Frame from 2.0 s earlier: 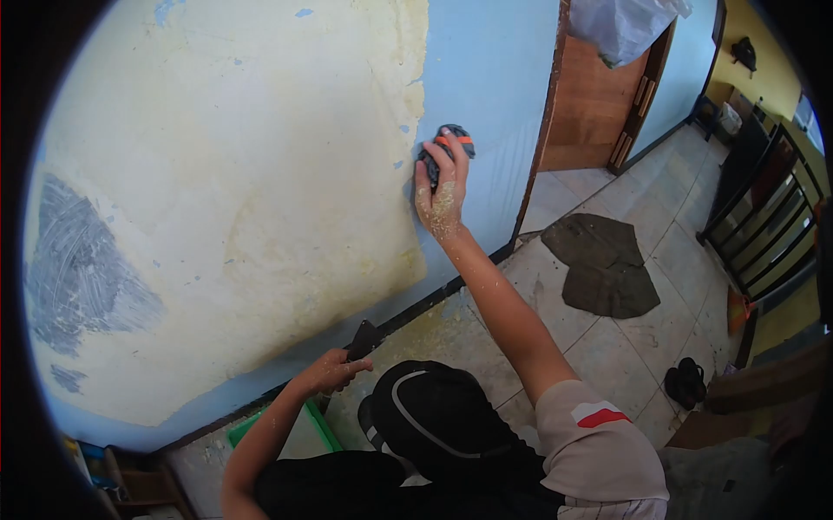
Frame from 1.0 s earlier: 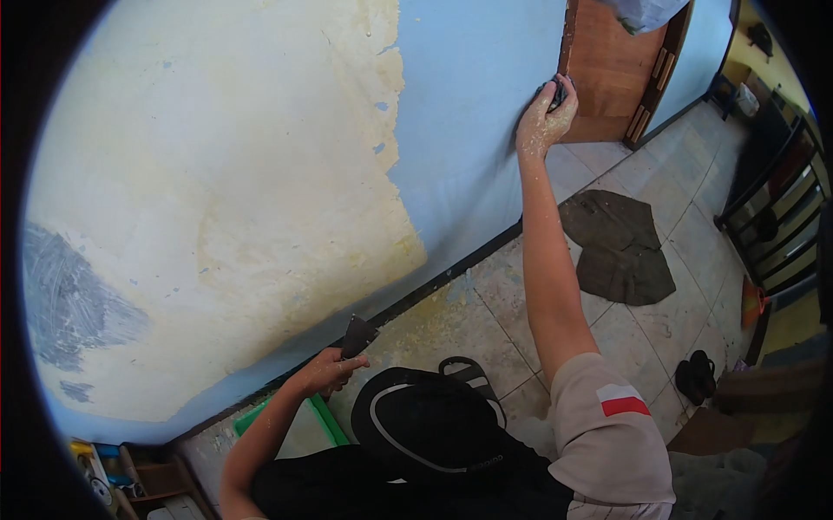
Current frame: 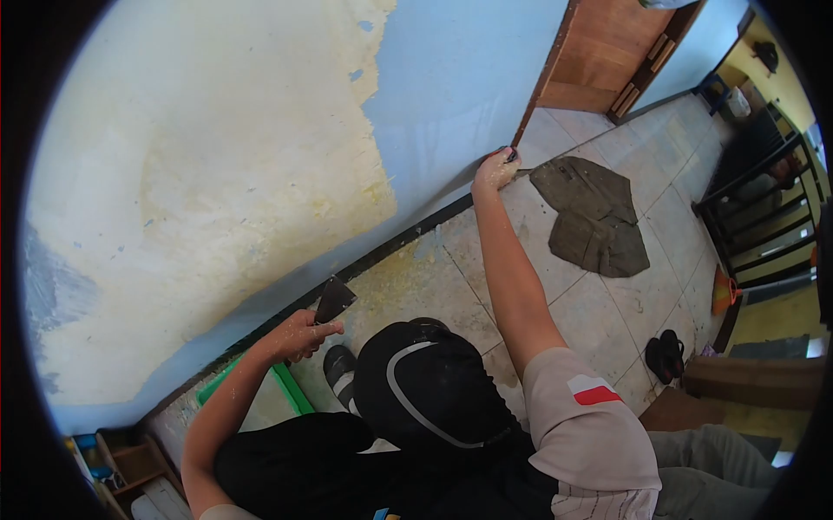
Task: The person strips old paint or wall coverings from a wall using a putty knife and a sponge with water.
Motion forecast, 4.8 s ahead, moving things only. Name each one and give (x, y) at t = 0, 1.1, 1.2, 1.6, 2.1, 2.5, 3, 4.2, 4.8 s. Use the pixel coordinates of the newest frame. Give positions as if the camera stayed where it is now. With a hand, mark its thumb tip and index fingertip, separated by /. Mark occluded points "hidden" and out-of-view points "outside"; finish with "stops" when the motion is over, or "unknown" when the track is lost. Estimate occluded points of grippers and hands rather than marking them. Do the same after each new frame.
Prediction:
dark cloth sponge with orange stripe: (509, 157) (412, 164) (459, 153) (453, 143) (429, 184) (492, 165) (418, 196) (491, 181) (381, 235)
metal putty knife with wooden handle: (329, 304) (342, 310) (340, 312) (330, 313) (337, 311) (327, 322) (335, 321) (320, 335) (330, 343)
left hand: (341, 327)/(333, 339) (350, 332)/(339, 344) (348, 334)/(341, 347) (341, 332)/(325, 347) (349, 329)/(328, 346) (339, 340)/(326, 356) (344, 339)/(337, 354) (331, 354)/(314, 366) (330, 362)/(324, 368)
right hand: (510, 146)/(513, 147) (410, 178)/(400, 158) (446, 160)/(456, 139) (448, 142)/(467, 125) (417, 186)/(436, 166) (495, 158)/(508, 156) (415, 195)/(435, 177) (494, 177)/(493, 177) (385, 227)/(377, 221)

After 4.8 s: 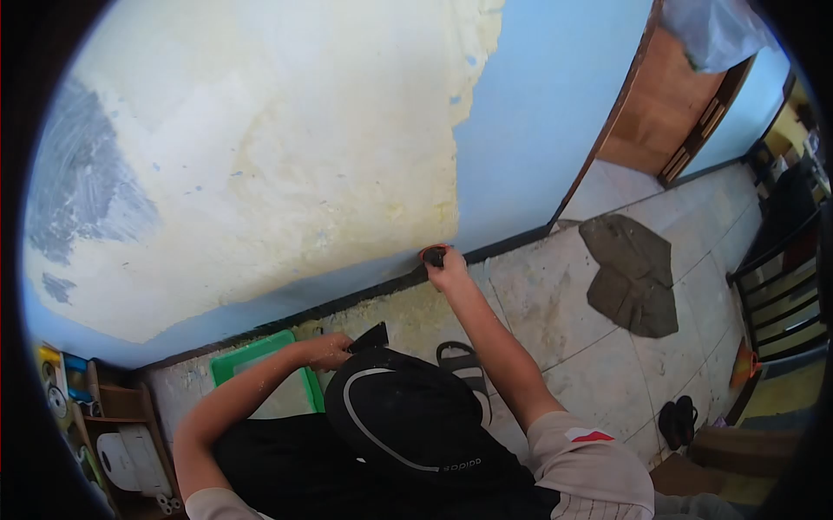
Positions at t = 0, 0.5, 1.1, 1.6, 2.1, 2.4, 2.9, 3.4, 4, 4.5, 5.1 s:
dark cloth sponge with orange stripe: (433, 256) (367, 265) (356, 328) (363, 331) stops
metal putty knife with wooden handle: (366, 342) (348, 349) (315, 406) (337, 326) (435, 195) (434, 177) (428, 161) (444, 145) (473, 132) (462, 133) (456, 134)
left hand: (361, 359)/(353, 365) (354, 377)/(336, 378) (318, 424)/(302, 422) (332, 339)/(333, 353) (442, 202)/(439, 222) (443, 185)/(409, 210) (430, 152)/(404, 175) (444, 143)/(417, 153) (468, 139)/(442, 146) (455, 141)/(430, 147) (451, 133)/(424, 142)
right hand: (440, 249)/(434, 242) (366, 246)/(356, 254) (342, 344)/(340, 333) (363, 353)/(361, 352) (438, 237)/(396, 243) (429, 204)/(395, 220) (417, 185)/(395, 200) (426, 171)/(409, 186) (451, 147)/(428, 140) (446, 150)/(421, 170) (452, 145)/(419, 173)

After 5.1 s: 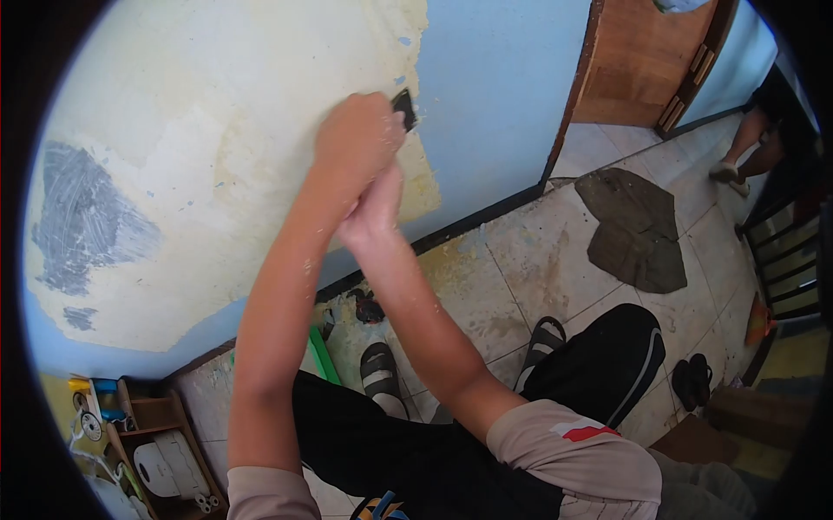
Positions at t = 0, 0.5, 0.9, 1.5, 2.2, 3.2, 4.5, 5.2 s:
metal putty knife with wooden handle: (402, 113) (400, 112) (394, 109) (404, 103) (389, 104) (386, 111) (466, 123) (455, 126)
left hand: (401, 112)/(379, 124) (394, 117)/(374, 128) (394, 111)/(374, 121) (397, 110)/(377, 117) (390, 107)/(363, 118) (385, 114)/(357, 130) (464, 105)/(475, 126) (453, 112)/(459, 148)
right hand: (399, 124)/(365, 157) (390, 125)/(361, 158) (390, 121)/(360, 156) (401, 113)/(364, 144) (379, 116)/(345, 140) (381, 123)/(352, 162) (477, 123)/(482, 168) (455, 142)/(456, 169)

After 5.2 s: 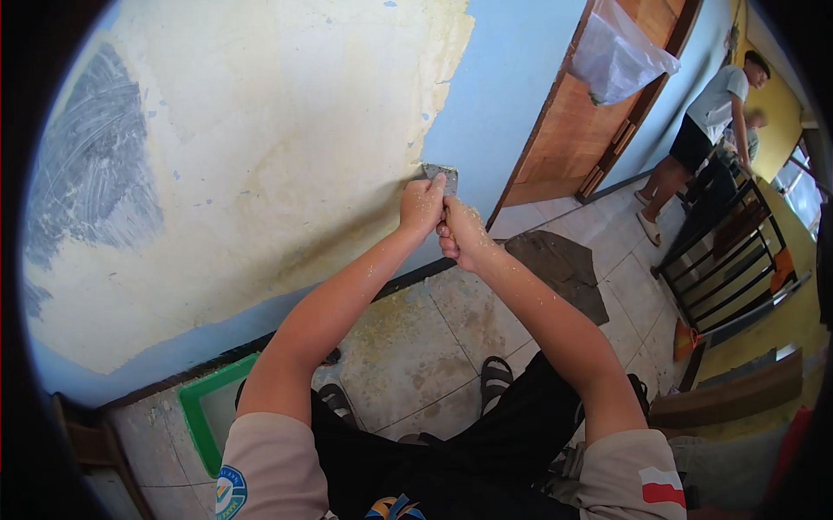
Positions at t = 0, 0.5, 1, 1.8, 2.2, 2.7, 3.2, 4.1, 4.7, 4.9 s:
metal putty knife with wooden handle: (442, 186) (452, 181) (483, 173) (521, 165) (535, 163) (540, 165) (534, 161) (447, 179) stops
left hand: (440, 175)/(439, 203) (455, 169)/(453, 195) (483, 160)/(480, 186) (525, 152)/(520, 174) (539, 154)/(536, 174) (544, 156)/(540, 179) (539, 157)/(524, 178) (447, 176)/(452, 189) stops
right hand: (444, 197)/(444, 217) (458, 190)/(462, 207) (487, 181)/(491, 196) (529, 172)/(531, 186) (541, 170)/(543, 184) (543, 172)/(541, 186) (538, 176)/(529, 201) (454, 195)/(451, 220) stops

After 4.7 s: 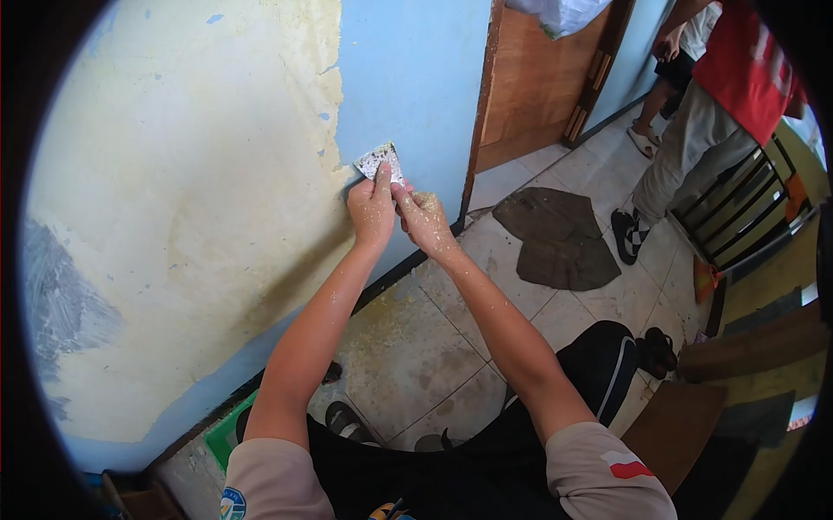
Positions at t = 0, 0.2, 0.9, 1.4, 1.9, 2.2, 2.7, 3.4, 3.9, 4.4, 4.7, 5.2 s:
metal putty knife with wooden handle: (384, 169) (383, 169) (381, 173) (380, 168) (377, 174) (376, 175) (373, 176) (357, 145) (364, 181) (359, 165) (362, 180) (354, 150)
left hand: (385, 164)/(400, 184) (384, 163)/(397, 186) (385, 165)/(398, 177) (381, 158)/(394, 176) (377, 171)/(392, 184) (371, 165)/(387, 173) (369, 162)/(386, 175) (357, 143)/(378, 162) (366, 176)/(383, 190) (363, 163)/(380, 187) (366, 176)/(382, 198) (363, 154)/(379, 174)
right hand: (396, 184)/(399, 215) (395, 185)/(397, 219) (393, 189)/(398, 225) (391, 178)/(398, 215) (392, 187)/(401, 224) (389, 188)/(400, 225) (386, 188)/(393, 227) (370, 161)/(372, 203) (378, 196)/(385, 234) (374, 183)/(373, 220) (378, 192)/(380, 229) (371, 172)/(376, 210)

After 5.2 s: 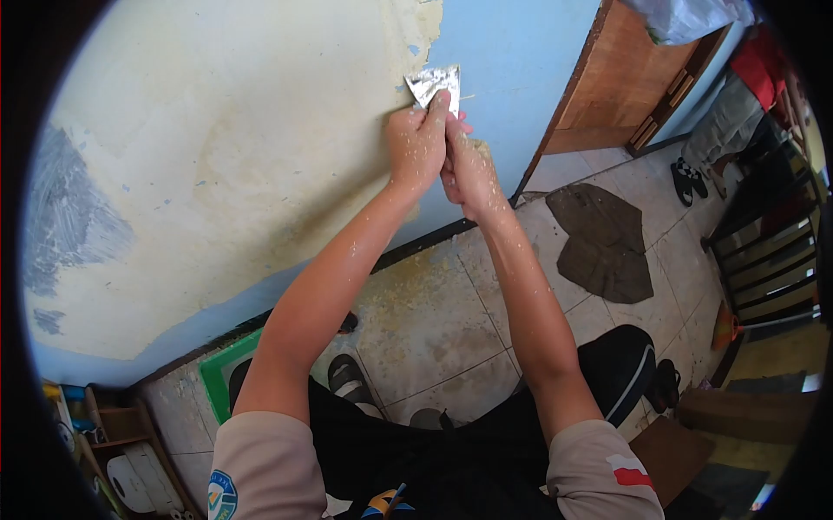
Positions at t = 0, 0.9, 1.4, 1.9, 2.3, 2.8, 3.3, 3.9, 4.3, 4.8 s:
metal putty knife with wooden handle: (437, 95) (432, 126) (422, 123) (412, 136) (411, 128) (408, 105) (409, 96) (413, 93) (421, 33) (436, 28)
left hand: (446, 101)/(458, 127) (439, 120)/(446, 146) (432, 118)/(438, 146) (419, 134)/(430, 159) (419, 125)/(432, 148) (418, 107)/(432, 131) (419, 95)/(431, 117) (432, 86)/(438, 109) (440, 34)/(450, 61) (444, 33)/(450, 66)
right hand: (451, 123)/(448, 165) (443, 140)/(436, 182) (435, 144)/(418, 180) (426, 153)/(421, 194) (424, 147)/(421, 185) (425, 129)/(420, 169) (425, 117)/(426, 164) (431, 117)/(434, 167) (444, 60)/(450, 120) (453, 45)/(460, 108)

